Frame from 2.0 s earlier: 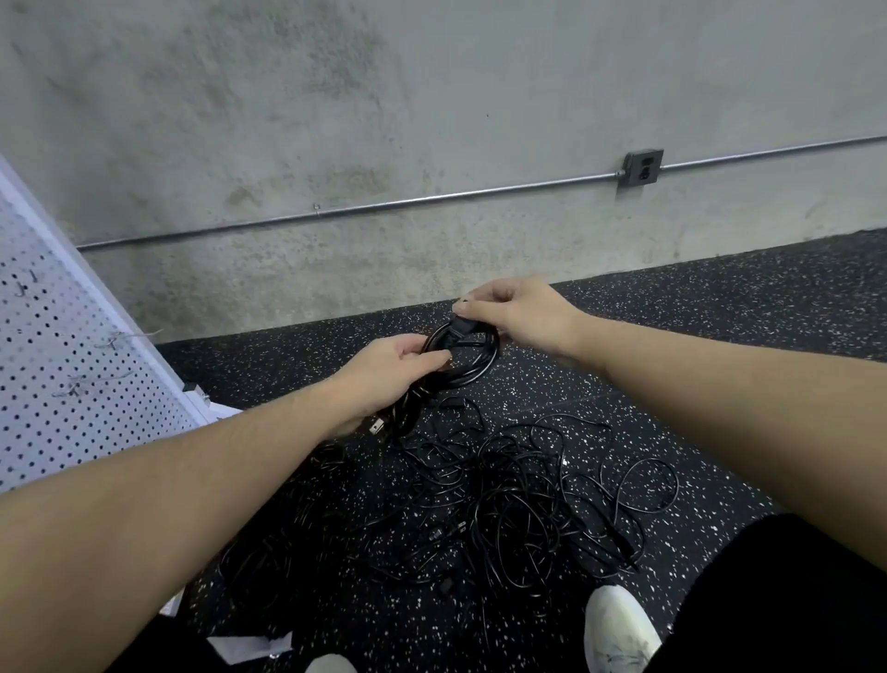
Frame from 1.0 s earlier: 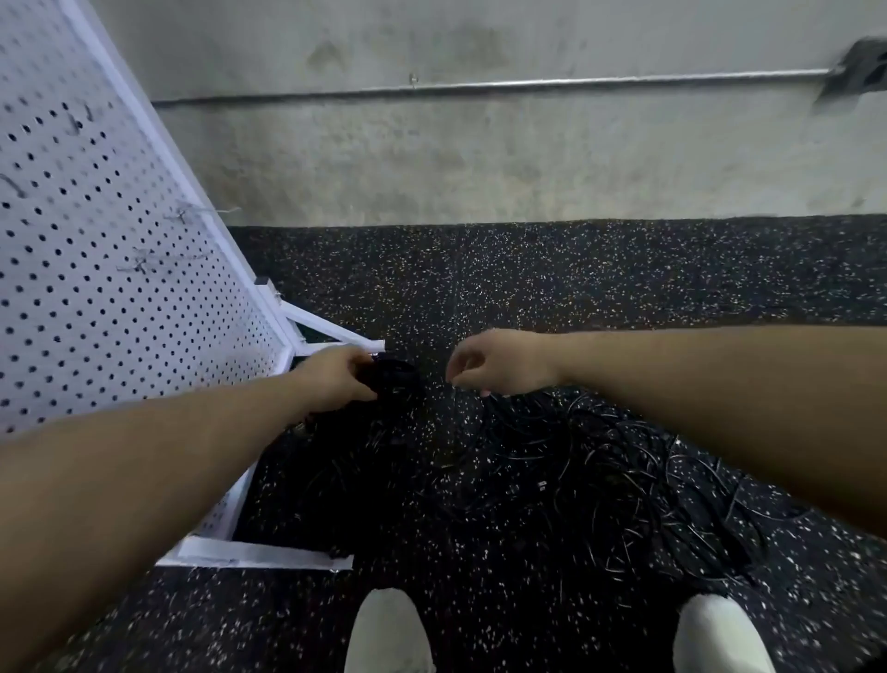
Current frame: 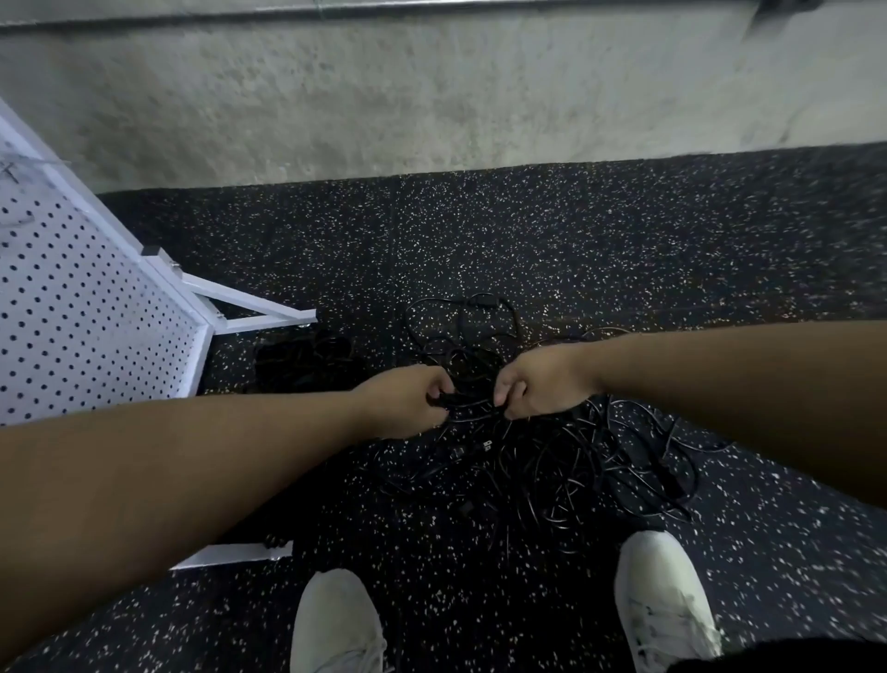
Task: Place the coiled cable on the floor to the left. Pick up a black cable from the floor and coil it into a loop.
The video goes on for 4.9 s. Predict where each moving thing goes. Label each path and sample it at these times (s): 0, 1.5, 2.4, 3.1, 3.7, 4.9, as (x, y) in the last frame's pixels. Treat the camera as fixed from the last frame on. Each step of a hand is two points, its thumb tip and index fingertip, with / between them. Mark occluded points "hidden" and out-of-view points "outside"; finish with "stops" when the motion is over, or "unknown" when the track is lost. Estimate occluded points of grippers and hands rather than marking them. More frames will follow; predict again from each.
black power cable: (471, 405) (769, 114) (768, 246) (821, 274) outside (882, 295)
left hand: (448, 410)/(452, 387) (674, 139)/(652, 148) (715, 267)/(722, 259) (735, 347)/(743, 350) (794, 286)/(771, 256) (840, 349)/(859, 221)
right hand: (503, 413)/(494, 407) (760, 134)/(767, 203) (861, 205)/(886, 272) (814, 300)/outside outside/(886, 242) outside/(874, 305)

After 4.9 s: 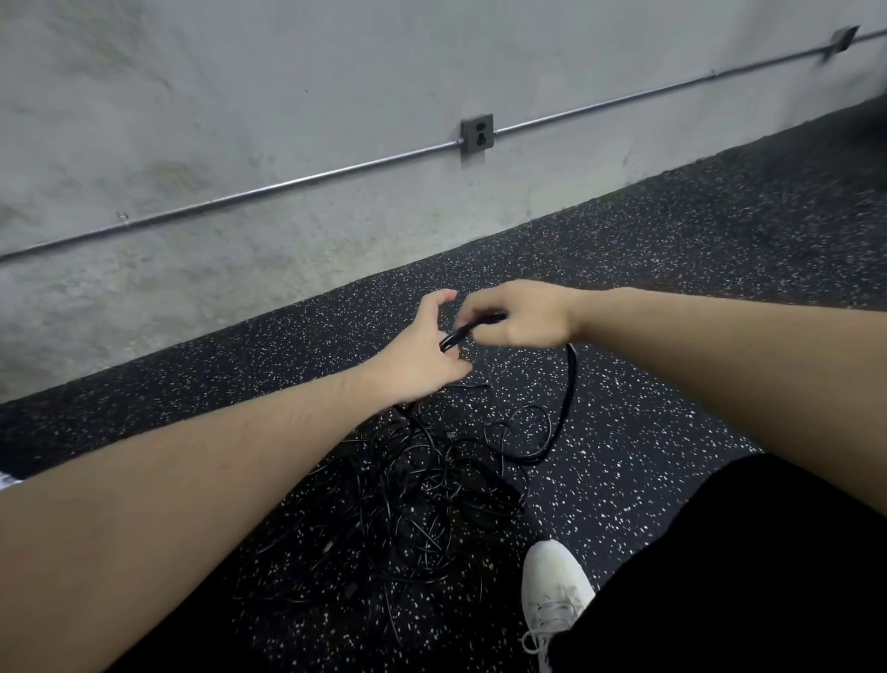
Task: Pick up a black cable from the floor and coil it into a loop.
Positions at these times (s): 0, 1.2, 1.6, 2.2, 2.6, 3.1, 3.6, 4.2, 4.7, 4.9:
black power cable: (468, 330) (474, 340) (482, 328) (456, 335) (454, 299) (453, 347) (450, 321) (466, 330) (455, 314) (463, 287)
left hand: (468, 365)/(453, 293) (477, 385)/(470, 398) (456, 372)/(444, 390) (461, 367)/(458, 366) (413, 364)/(415, 393) (451, 366)/(452, 334) (456, 373)/(454, 413) (453, 360)/(448, 328) (452, 385)/(454, 401) (445, 345)/(442, 380)
right hand: (474, 337)/(463, 338) (462, 320)/(518, 322) (497, 298)/(540, 319) (447, 346)/(485, 350) (475, 279)/(522, 308) (457, 358)/(461, 366) (454, 302)/(512, 297) (465, 342)/(463, 350) (455, 288)/(505, 313) (477, 259)/(522, 286)

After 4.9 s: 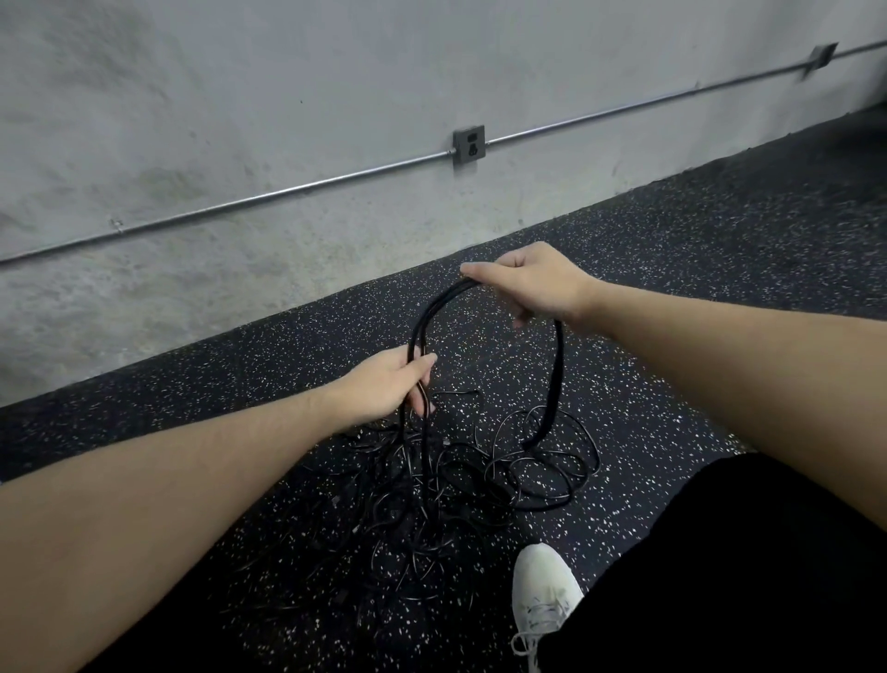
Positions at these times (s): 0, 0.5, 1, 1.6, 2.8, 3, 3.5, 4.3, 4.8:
black power cable: (450, 294) (443, 356) (439, 338) (465, 340) (424, 371) (434, 375) (437, 335) (404, 319) (464, 292)
left hand: (433, 351)/(431, 385) (463, 360)/(433, 385) (485, 411)/(464, 416) (448, 374)/(445, 348) (453, 381)/(417, 397) (431, 383)/(422, 376) (392, 391)/(417, 368) (388, 341)/(392, 362) (458, 357)/(455, 340)
right hand: (463, 267)/(507, 294) (427, 335)/(458, 363) (422, 304)/(479, 302) (480, 316)/(466, 305) (417, 357)/(437, 374) (415, 354)/(442, 371) (421, 312)/(440, 322) (387, 301)/(401, 315) (466, 245)/(496, 270)

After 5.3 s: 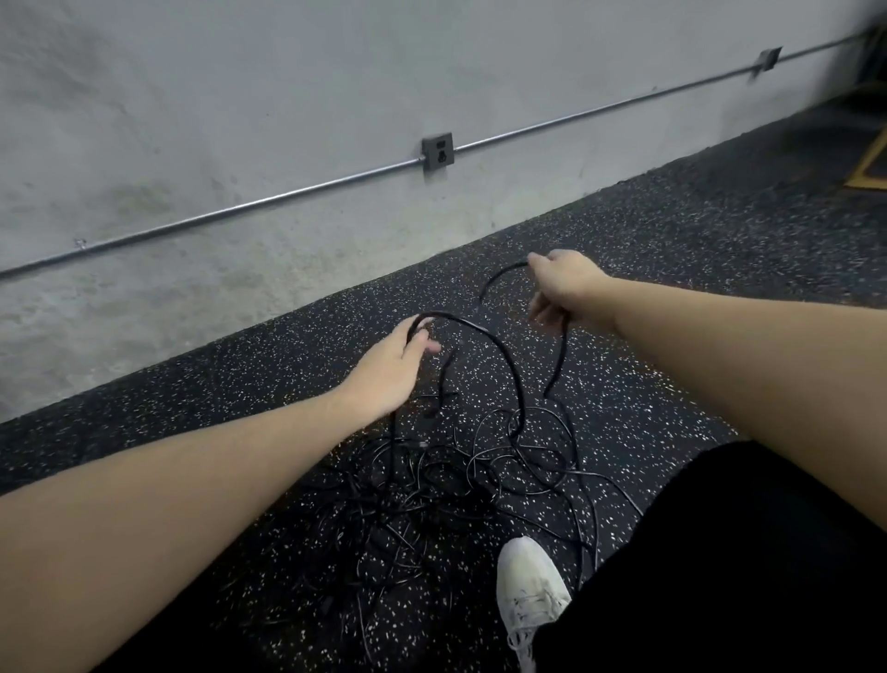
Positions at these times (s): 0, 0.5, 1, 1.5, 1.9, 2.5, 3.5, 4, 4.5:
black power cable: (478, 327) (456, 334) (471, 299) (422, 340) (431, 300) (441, 351) (408, 359) (363, 273) (309, 343)
left hand: (426, 327)/(435, 314) (454, 360)/(448, 350) (417, 365)/(424, 364) (428, 372)/(438, 354) (383, 368)/(392, 406) (404, 355)/(410, 325) (396, 344)/(409, 330) (341, 373)/(347, 394) (306, 341)/(306, 352)
right hand: (533, 258)/(540, 269) (438, 309)/(466, 348) (506, 272)/(510, 282) (424, 339)/(433, 360) (456, 273)/(459, 294) (410, 341)/(425, 352) (417, 355)/(426, 364) (398, 277)/(401, 294) (306, 333)/(314, 342)

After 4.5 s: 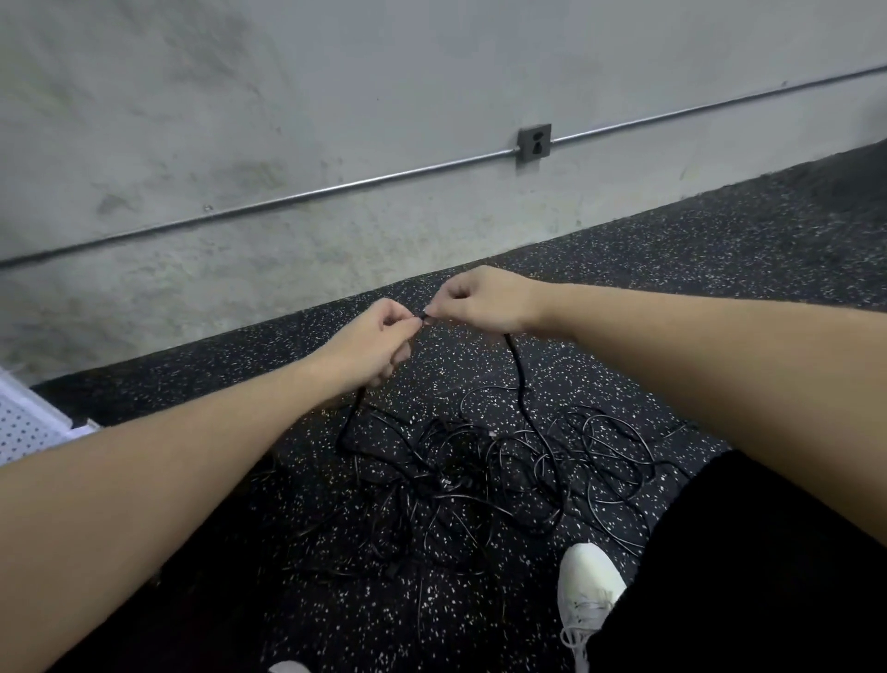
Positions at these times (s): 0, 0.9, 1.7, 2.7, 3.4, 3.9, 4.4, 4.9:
black power cable: (423, 318) (392, 329) (469, 307) (460, 282) (445, 264) (389, 344) (342, 292) (311, 326)
left hand: (419, 316)/(418, 326) (382, 275)/(387, 313) (427, 350)/(441, 352) (436, 316)/(456, 318) (408, 382)/(414, 395) (360, 338)/(375, 325) (317, 336)/(335, 352) (304, 318)/(320, 328)
right hand: (424, 308)/(427, 318) (377, 348)/(396, 356) (506, 283)/(496, 268) (482, 285)/(499, 307) (474, 247)/(473, 263) (409, 358)/(407, 354) (360, 286)/(354, 309) (310, 316)/(337, 344)

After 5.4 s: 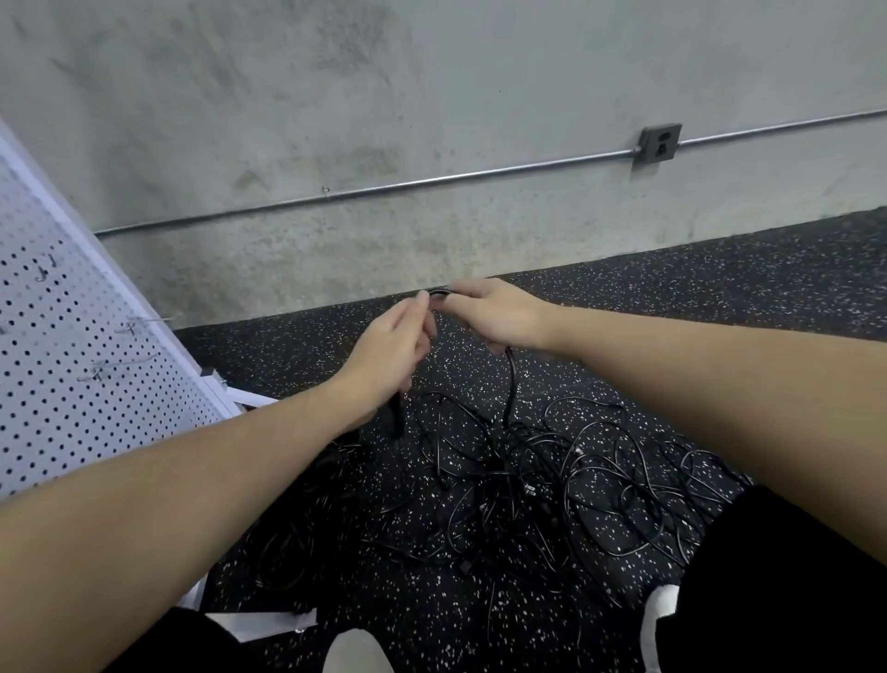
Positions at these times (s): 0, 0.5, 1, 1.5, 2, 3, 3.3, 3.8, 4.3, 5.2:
black power cable: (437, 293) (442, 284) (471, 302) (473, 288) (434, 297) (491, 288) (491, 289) (490, 288) (487, 278) (433, 263)
left hand: (421, 293)/(433, 334) (479, 342)/(458, 326) (484, 331)/(496, 300) (471, 319)/(492, 297) (440, 275)/(458, 257) (487, 323)/(485, 333) (490, 326)/(488, 338) (493, 342)/(515, 327) (489, 347)/(502, 339) (462, 276)/(477, 255)
right hand: (439, 297)/(427, 310) (428, 253)/(450, 268) (482, 249)/(460, 279) (494, 231)/(464, 283) (477, 399)/(498, 411) (520, 265)/(520, 286) (529, 261)/(540, 272) (525, 253)/(515, 278) (518, 234)/(533, 248) (487, 364)/(500, 373)

